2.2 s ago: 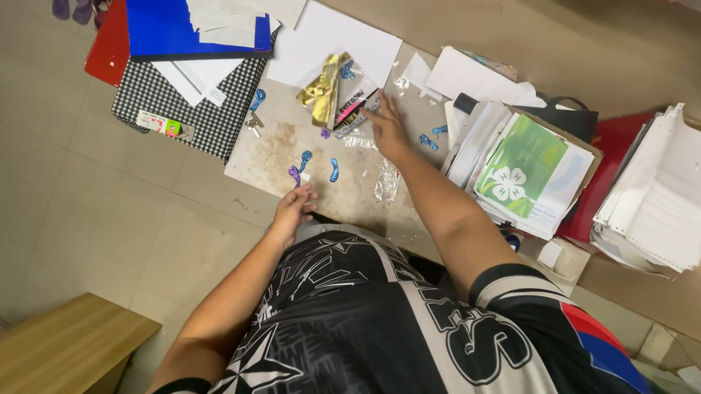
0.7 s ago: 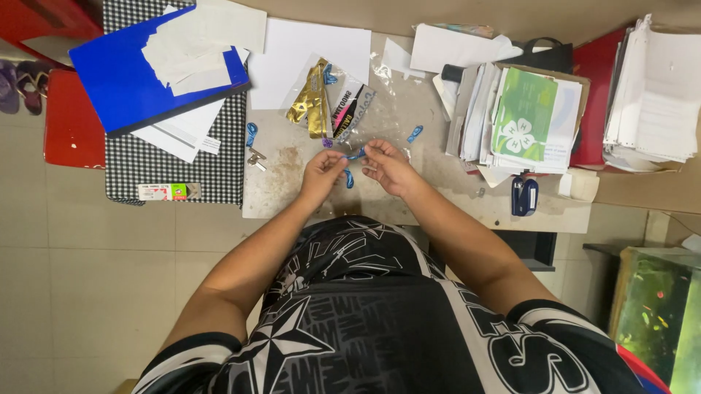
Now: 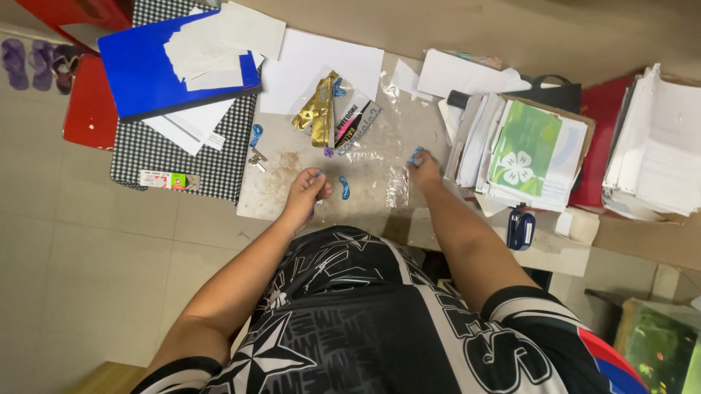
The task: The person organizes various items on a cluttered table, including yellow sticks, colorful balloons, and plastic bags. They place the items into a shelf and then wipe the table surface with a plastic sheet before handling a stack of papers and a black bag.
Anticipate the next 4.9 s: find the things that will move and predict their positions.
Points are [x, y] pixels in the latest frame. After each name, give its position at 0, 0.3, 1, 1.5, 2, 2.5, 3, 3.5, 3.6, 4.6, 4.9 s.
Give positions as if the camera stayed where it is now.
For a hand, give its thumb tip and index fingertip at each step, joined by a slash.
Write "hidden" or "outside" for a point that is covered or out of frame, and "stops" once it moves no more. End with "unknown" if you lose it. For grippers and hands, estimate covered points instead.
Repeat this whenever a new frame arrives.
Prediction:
blue balloon: [319, 174] [323, 178] [320, 175] [290, 194] [260, 211] [277, 187] [329, 195] [310, 177] [310, 179] [330, 192] [316, 200]
blue balloon: [415, 156] [391, 160] [318, 169] [274, 181] hidden hidden hidden hidden hidden hidden hidden
blue balloon: [255, 135] [255, 135] [255, 135] [255, 135] [255, 135] [291, 159] [318, 176] hidden hidden hidden hidden
left hand: [322, 176]/[324, 176] [318, 175]/[321, 176] [316, 163]/[322, 159] [290, 186]/[294, 175] [261, 203]/[259, 187] [272, 175]/[273, 160] [330, 172]/[335, 161] [305, 160]/[308, 152] [303, 165]/[304, 154] [324, 170]/[336, 173] [314, 182]/[323, 182]
right hand: [409, 164]/[416, 156] [408, 159]/[413, 156] [323, 171]/[326, 164] [289, 174]/[286, 172] [307, 142]/[288, 132] [309, 158]/[313, 158] [332, 183]/[331, 182] [357, 189]/[361, 179] [354, 184]/[361, 176] [339, 183]/[338, 176] [335, 195]/[325, 187]

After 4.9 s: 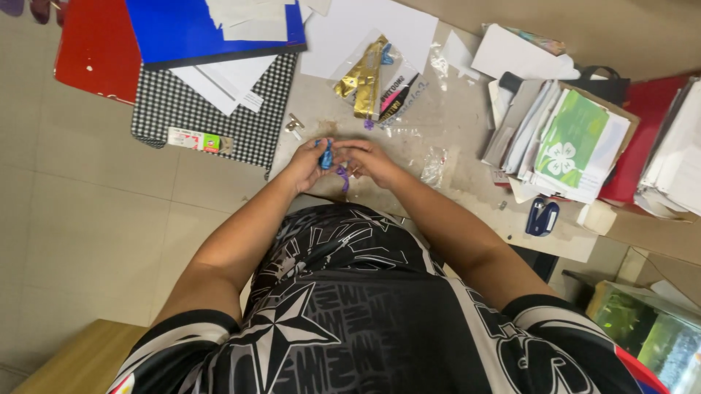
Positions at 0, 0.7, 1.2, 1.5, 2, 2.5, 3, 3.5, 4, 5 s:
blue balloon: [325, 159] [310, 176] [323, 171] [331, 160] [353, 162] [363, 159] [372, 156] [384, 161] [384, 154] [380, 96]
blue balloon: hidden [341, 155] [339, 182] [357, 164] [365, 149] hidden hidden hidden hidden hidden
clear packet with gold foil balloons: [379, 81] [379, 81] [379, 81] [379, 81] [379, 81] [379, 81] [379, 81] [379, 81] [356, 60] [353, 79]
left hand: [323, 140]/[332, 141] [320, 157]/[326, 156] [337, 175]/[331, 182] [345, 163]/[344, 168] [355, 135]/[366, 145] [357, 125]/[363, 122] [374, 131]/[376, 127] [388, 136]/[391, 137] [346, 106]/[350, 83] [374, 128]/[388, 114]
right hand: [345, 155]/[335, 146] [346, 164]/[349, 162] [345, 186]/[338, 179] [367, 164]/[368, 156] [360, 156]/[362, 143] [361, 139]/[355, 126] [373, 149]/[367, 144] [389, 149]/[382, 143] [383, 147]/[379, 150] [380, 86]/[372, 79]

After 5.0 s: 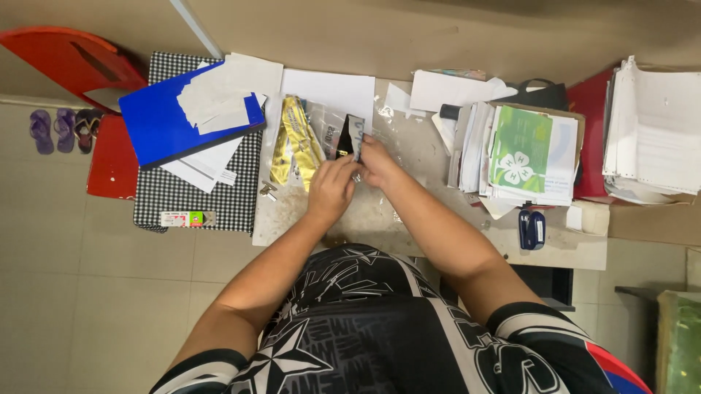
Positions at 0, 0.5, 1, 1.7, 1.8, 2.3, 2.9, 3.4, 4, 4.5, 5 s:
blue balloon: [354, 148] [344, 121] hidden hidden hidden hidden hidden hidden hidden hidden hidden
purple balloon: [310, 216] [310, 216] [310, 216] [310, 216] [310, 216] [309, 217] [320, 210] [315, 173] [317, 179] [330, 170] [360, 161]
purple balloon: [326, 165] [326, 165] [326, 165] [326, 165] [326, 165] [326, 165] [326, 165] [326, 165] [343, 151] [349, 174] [363, 177]
clear packet with gold foil balloons: [318, 142] [359, 139] [331, 126] [295, 123] stops
left hand: [348, 178]/[355, 165] [385, 186]/[393, 173] [330, 151]/[330, 127] [312, 220]/[311, 208] [313, 226]/[316, 211] [327, 229]/[328, 222] [336, 222]/[333, 223] [318, 193]/[321, 193] [326, 202]/[332, 205] [325, 190]/[329, 195] [345, 173]/[353, 180]
right hand: [353, 139]/[345, 135] [346, 134]/[343, 124] [377, 128]/[358, 120] [339, 213]/[334, 208] [336, 212]/[331, 206] [340, 237]/[345, 227] [342, 223]/[346, 215] [342, 186]/[334, 180] [342, 167]/[351, 164] [346, 189]/[349, 187] [362, 183]/[360, 188]

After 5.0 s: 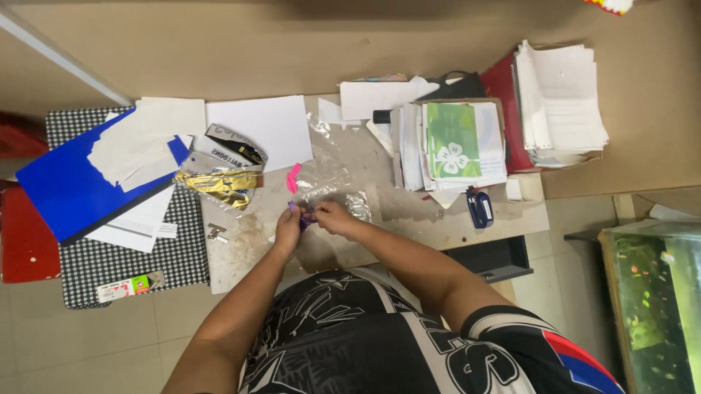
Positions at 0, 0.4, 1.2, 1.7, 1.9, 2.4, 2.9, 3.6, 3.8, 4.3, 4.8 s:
purple balloon: [292, 207] [370, 157] [511, 33] [505, 27] [497, 43] [426, 99] [352, 130] [227, 183] [268, 145] hidden hidden
purple balloon: [307, 216] [377, 176] hidden hidden hidden hidden hidden hidden hidden hidden hidden
zip bag of colorful balloons: hidden hidden outside outside outside [522, 36] [409, 113] [315, 167] [317, 174] [331, 170] [269, 220]
packet of long yellow balloons: [609, 5] outside outside outside outside outside outside hidden hidden hidden hidden
left hand: [297, 207]/[306, 211] [375, 161]/[378, 167] [547, 15]/[530, 34] [527, 19]/[530, 21] [515, 35]/[519, 38] [425, 101]/[435, 95] [380, 148]/[375, 137] [247, 171]/[235, 163] [304, 143]/[287, 124] [329, 131]/[325, 140] [277, 234]/[247, 214]
right hand: [315, 214]/[315, 218] [380, 164]/[379, 167] [646, 5]/outside [633, 50]/[677, 7] [606, 36]/[570, 32] [547, 81]/[548, 52] [426, 151]/[430, 109] [342, 178]/[336, 150] [341, 185]/[333, 157] [349, 181]/[344, 153] [302, 226]/[289, 203]

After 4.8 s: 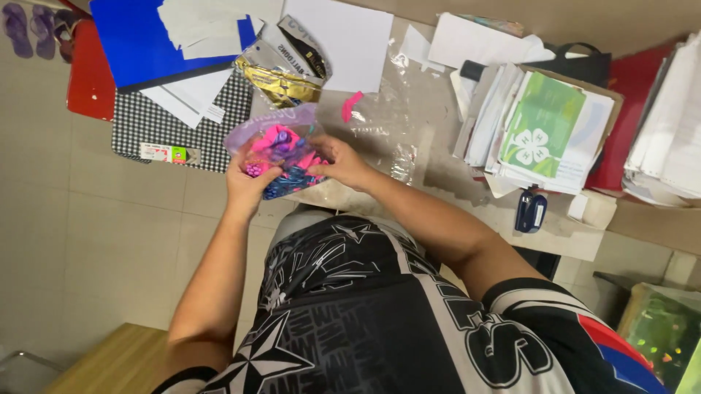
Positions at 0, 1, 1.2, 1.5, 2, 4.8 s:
pink balloon: [350, 106] [394, 59] [345, 79] [327, 122] hidden hidden
zip bag of colorful balloons: [278, 153] [310, 122] [329, 125] [337, 134] [338, 137] outside
left hand: [281, 170]/[259, 137] [311, 149]/[288, 109] [331, 148]/[315, 103] [348, 150]/[334, 105] [350, 154]/[338, 110] outside
right hand: [309, 172]/[305, 143] [400, 74]/[411, 53] [363, 120]/[351, 113] [361, 128]/[342, 125] [363, 133]/[372, 131] outside

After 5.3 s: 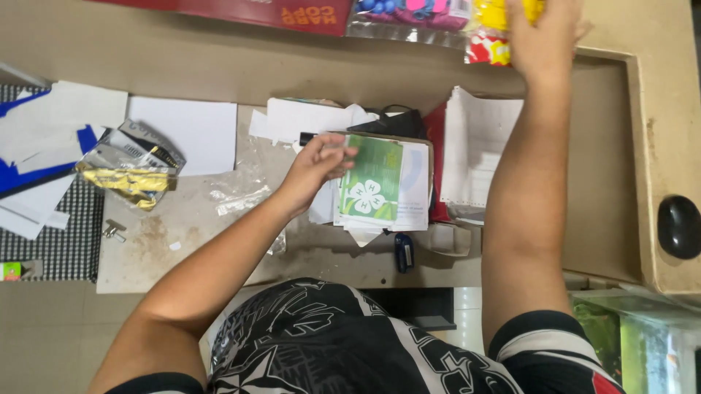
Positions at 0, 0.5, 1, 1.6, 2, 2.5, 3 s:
clear packet with gold foil balloons: [130, 165] [130, 165] [167, 159] [199, 187] [203, 188] [235, 180] [418, 178]
packet of long yellow balloons: [498, 27] hidden hidden hidden hidden hidden [558, 91]
left hand: [339, 153]/[343, 142] [195, 210]/[193, 197] [163, 178]/[151, 183] [195, 220]/[199, 202] [205, 228]/[214, 212] [211, 183]/[207, 152] [348, 168]/[353, 152]
right hand: [512, 1]/outside [280, 150]/[276, 132] [247, 217]/[242, 202] [224, 204]/[228, 193] [248, 200]/[253, 172] [287, 204]/[291, 178] [428, 207]/[426, 180]

